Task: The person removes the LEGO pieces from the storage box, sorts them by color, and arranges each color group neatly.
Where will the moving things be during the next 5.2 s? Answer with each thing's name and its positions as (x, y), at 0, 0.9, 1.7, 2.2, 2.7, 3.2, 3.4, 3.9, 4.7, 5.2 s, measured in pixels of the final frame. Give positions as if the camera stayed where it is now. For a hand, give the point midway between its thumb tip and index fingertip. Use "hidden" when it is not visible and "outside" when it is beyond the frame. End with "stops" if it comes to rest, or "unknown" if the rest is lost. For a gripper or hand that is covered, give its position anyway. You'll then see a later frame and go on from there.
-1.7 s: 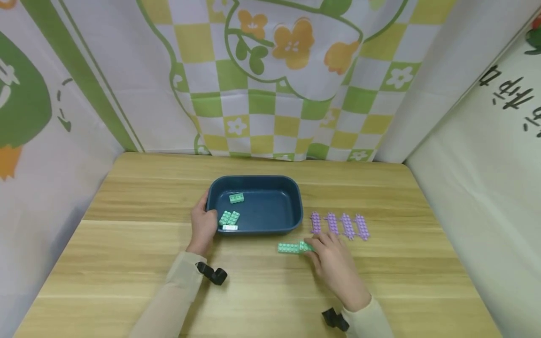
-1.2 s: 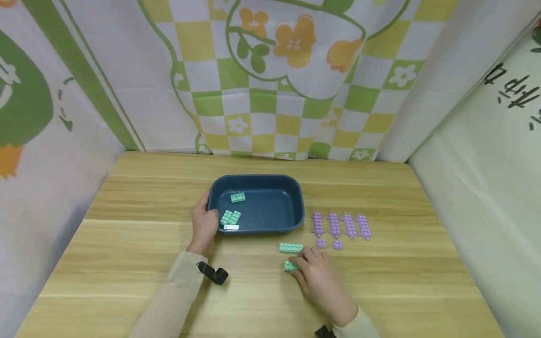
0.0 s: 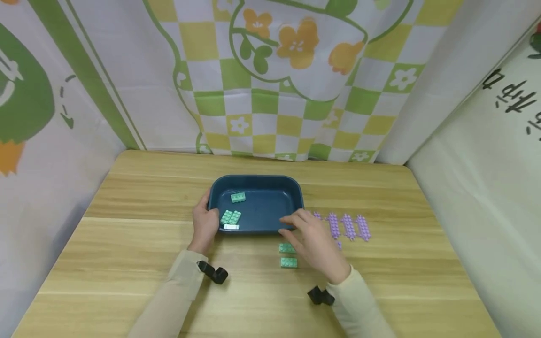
mint green LEGO brick: (238, 197) (238, 202) (286, 213) (320, 254) (316, 262) (311, 263) stops
right hand: (282, 228) (245, 209) (286, 211) (322, 254) (319, 263) (315, 263) (314, 263) (317, 255) (243, 224) (244, 225)

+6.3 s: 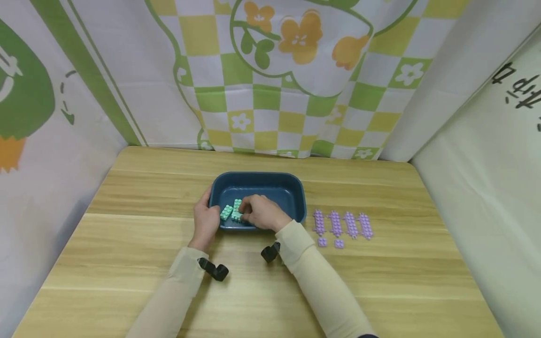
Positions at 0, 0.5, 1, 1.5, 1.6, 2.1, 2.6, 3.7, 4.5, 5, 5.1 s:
mint green LEGO brick: (238, 217) (241, 214) (253, 203) (316, 218) (328, 226) (336, 257) (331, 259) stops
right hand: (245, 215) (245, 215) (254, 200) (315, 219) (326, 225) (336, 256) (331, 258) (331, 245) (239, 205) (249, 205) (250, 202)

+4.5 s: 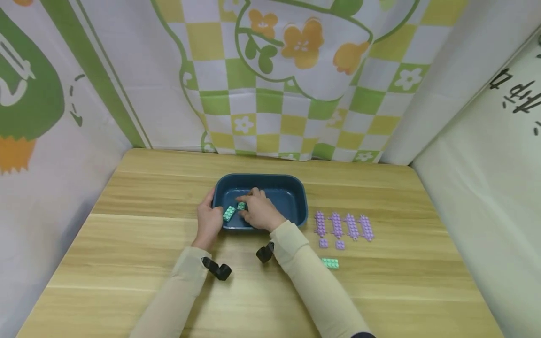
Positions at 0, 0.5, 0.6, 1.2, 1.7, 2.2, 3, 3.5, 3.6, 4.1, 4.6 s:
mint green LEGO brick: (242, 206) (248, 204) (249, 204) (284, 221) (294, 271) (292, 270) (291, 270) hidden hidden hidden hidden
right hand: (242, 206) (251, 206) (252, 203) (284, 221) (297, 273) (294, 274) (293, 272) (255, 209) (249, 209) (233, 215) (235, 217)

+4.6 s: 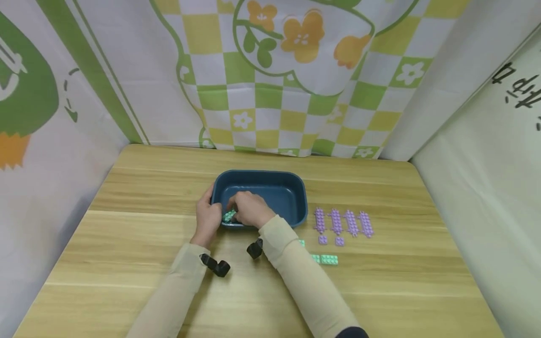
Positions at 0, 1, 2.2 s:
mint green LEGO brick: (230, 216) (311, 233) (313, 271)
right hand: (234, 214) (314, 237) (317, 273)

